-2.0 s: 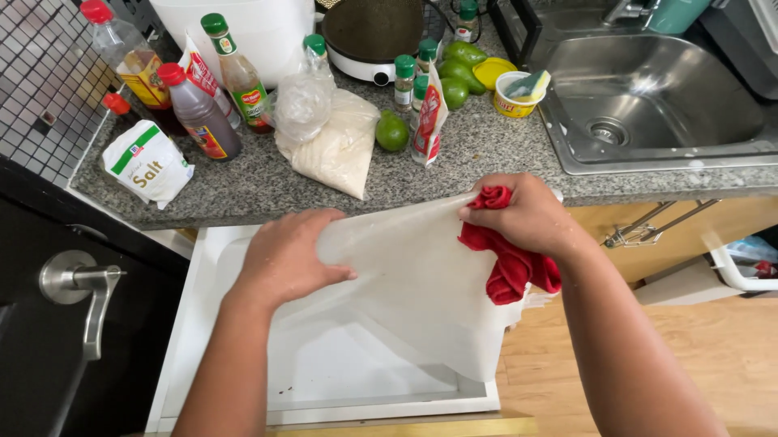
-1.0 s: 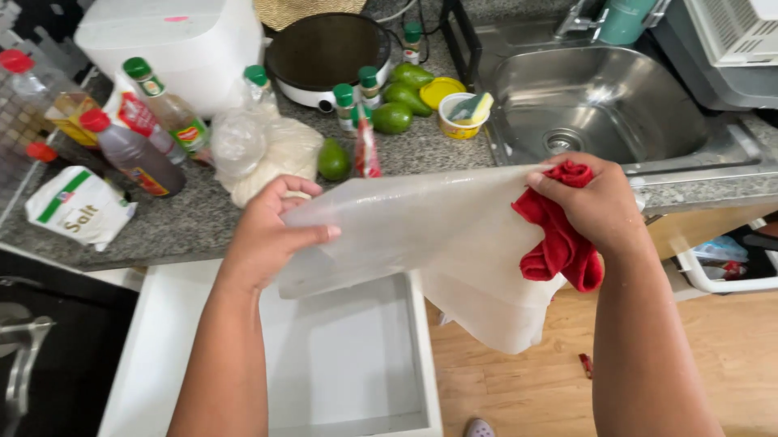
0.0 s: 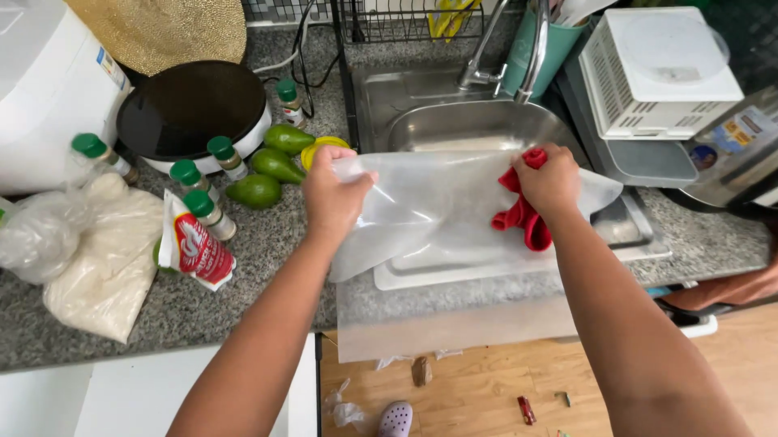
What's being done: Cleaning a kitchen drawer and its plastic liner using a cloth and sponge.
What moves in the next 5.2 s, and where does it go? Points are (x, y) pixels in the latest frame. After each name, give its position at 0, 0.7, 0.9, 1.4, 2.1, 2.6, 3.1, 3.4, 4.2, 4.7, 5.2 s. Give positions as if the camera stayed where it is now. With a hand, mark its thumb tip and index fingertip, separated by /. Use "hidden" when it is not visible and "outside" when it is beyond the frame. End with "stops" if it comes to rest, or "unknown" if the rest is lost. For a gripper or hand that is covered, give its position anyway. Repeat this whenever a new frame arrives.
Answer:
translucent plastic drawer liner: (450, 243) (474, 203) (475, 200) (478, 184) (487, 166) stops
red cloth: (525, 204) (523, 173) (528, 179) (528, 180) (496, 196) (485, 195) (477, 235) (461, 287) (195, 428) outside outside
left hand: (373, 173)/(349, 158) (408, 133)/(389, 120) (415, 130)/(399, 113) (442, 119)/(426, 107) (439, 181)/(437, 157) (459, 198)/(444, 177) (443, 241)/(438, 221) (425, 278)/(416, 261) outside/(169, 403) outside outside
right hand: (515, 160)/(535, 154) (521, 141)/(529, 116) (521, 146)/(527, 125) (525, 141)/(539, 126) (515, 175)/(504, 168) (516, 183)/(501, 164) (515, 217)/(494, 197) (486, 279)/(468, 244) outside/(204, 363) outside outside

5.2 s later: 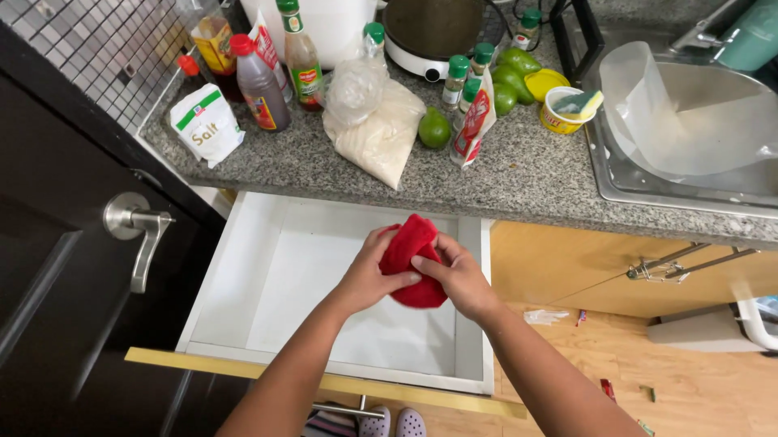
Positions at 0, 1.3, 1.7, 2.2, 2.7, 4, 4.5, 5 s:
red cloth: (413, 261) (376, 273) (372, 304) (371, 292) (432, 251) (392, 249) (460, 225) (354, 243)
left hand: (415, 278)/(402, 227) (347, 268)/(344, 251) (339, 289)/(336, 270) (343, 292)/(348, 261) (348, 258)/(351, 222) (345, 272)/(336, 239) (342, 277)/(322, 239) (340, 280)/(321, 236)
right hand: (417, 259)/(414, 243) (385, 277)/(378, 255) (379, 306)/(375, 286) (377, 295)/(379, 270) (431, 254)/(440, 239) (387, 273)/(389, 255) (447, 248)/(455, 226) (363, 258)/(354, 245)

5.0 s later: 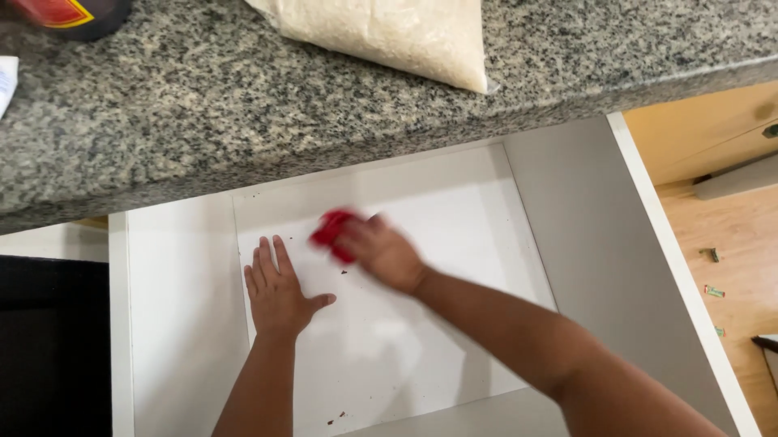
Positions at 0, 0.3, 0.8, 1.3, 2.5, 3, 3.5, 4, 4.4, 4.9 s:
red cloth: (338, 234) (487, 158) (280, 223) (297, 209) (237, 217) (258, 252) (253, 241) (306, 206) (304, 391) outside
left hand: (334, 299)/(273, 238) (331, 303)/(266, 242) (322, 301)/(264, 235) (239, 286)/(224, 243) (238, 278)/(226, 243) (238, 278)/(224, 240) (238, 269)/(227, 234) (249, 250)/(247, 235) (272, 252)/(276, 250) (282, 277)/(272, 257)
right hand: (361, 254)/(339, 239) (465, 188)/(487, 160) (311, 246)/(286, 223) (313, 244)/(297, 218) (252, 253)/(231, 204) (275, 244)/(252, 236) (269, 268)/(245, 243) (317, 241)/(295, 214) (332, 378)/(309, 398) outside

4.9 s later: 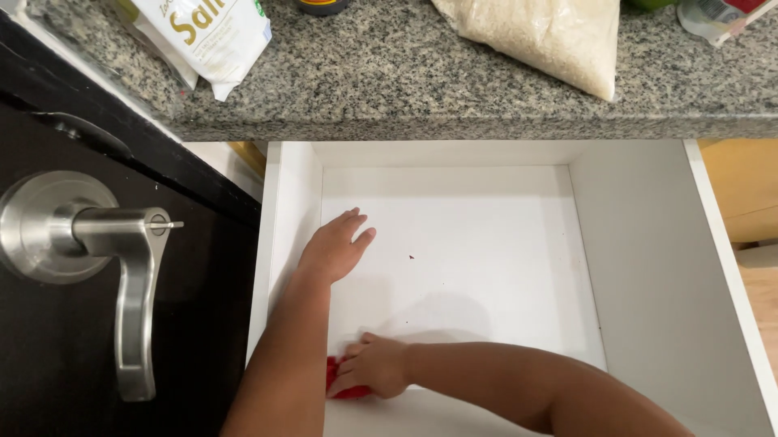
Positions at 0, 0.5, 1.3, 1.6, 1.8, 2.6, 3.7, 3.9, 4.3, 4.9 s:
red cloth: (344, 379) (399, 281) (430, 385) (466, 287) (463, 267) (502, 333) (548, 344) (545, 365) (566, 318) (572, 373)
left hand: (371, 232)/(361, 217) (402, 240)/(395, 224) (419, 264)/(415, 244) (439, 268)/(435, 232) (437, 262)/(435, 228) (491, 296)/(507, 259) (528, 287)/(537, 247) (522, 296)/(540, 266) (521, 301)/(541, 271) (517, 292)/(531, 268)
right hand: (371, 397)/(333, 395) (423, 299)/(405, 295) (463, 402)/(435, 395) (483, 308)/(473, 298) (480, 296)/(474, 282) (522, 357)/(505, 341) (559, 331)/(535, 319) (552, 361)/(529, 358) (586, 336)/(588, 328) (571, 345)/(572, 334)

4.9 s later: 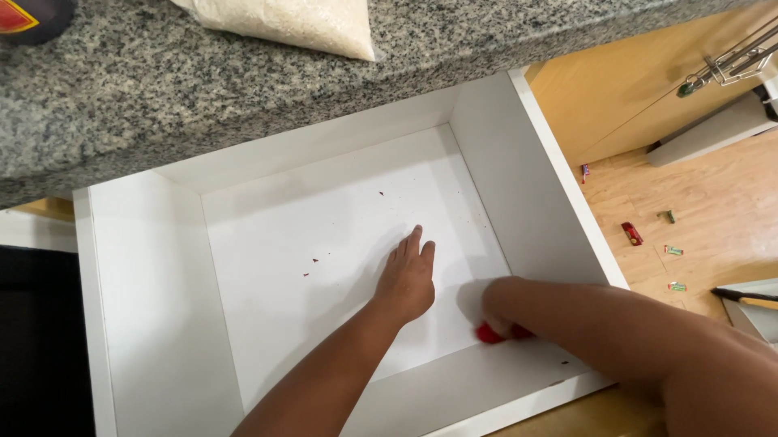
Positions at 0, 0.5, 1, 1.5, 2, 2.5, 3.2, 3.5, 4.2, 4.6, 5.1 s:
red cloth: (498, 331) (488, 226) (491, 227) (410, 198) (420, 161) (305, 239) (273, 237) (269, 293) (374, 215) (329, 251) (324, 290)
left hand: (418, 275)/(427, 247) (412, 270)/(420, 246) (393, 268)/(396, 240) (357, 265)/(354, 238) (289, 254)/(281, 216) (269, 251)/(260, 216) (225, 240)/(224, 219) (243, 241)/(236, 221) (273, 250)/(262, 213) (280, 242)/(260, 208) (281, 246)/(263, 215)
right hand: (491, 305)/(492, 294) (492, 273)/(486, 262) (495, 257)/(482, 227) (431, 229)/(416, 210) (441, 189)/(423, 160) (326, 252)/(305, 239) (265, 274)/(260, 268) (249, 350)/(246, 346) (383, 230)/(376, 218) (347, 277)/(337, 256) (320, 310)/(318, 276)

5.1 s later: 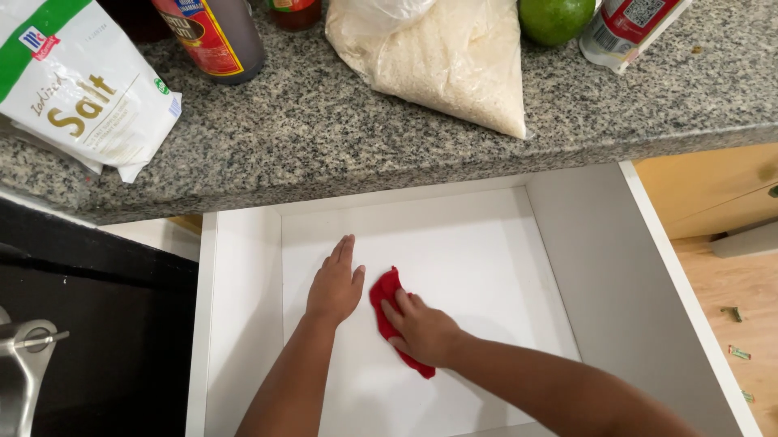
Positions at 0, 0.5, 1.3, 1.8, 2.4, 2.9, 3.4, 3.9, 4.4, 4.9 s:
red cloth: (395, 318) (404, 323) (440, 276) (410, 264) (402, 353) (415, 305) (495, 243) (484, 207) (510, 207) (459, 216)
left hand: (361, 269)/(348, 237) (356, 277)/(349, 253) (426, 259)/(426, 266) (402, 273)/(396, 257) (378, 284)/(382, 269) (393, 287)/(403, 261) (415, 285)/(426, 249) (428, 292)/(409, 236) (412, 291)/(394, 244) (375, 272)/(377, 224)
right hand: (391, 337)/(391, 303) (393, 320)/(405, 306) (429, 247)/(413, 261) (400, 247)/(400, 253) (409, 379)/(402, 370) (413, 334)/(404, 311) (493, 259)/(494, 236) (478, 213)/(482, 195) (502, 222)/(507, 208) (456, 244)/(456, 224)

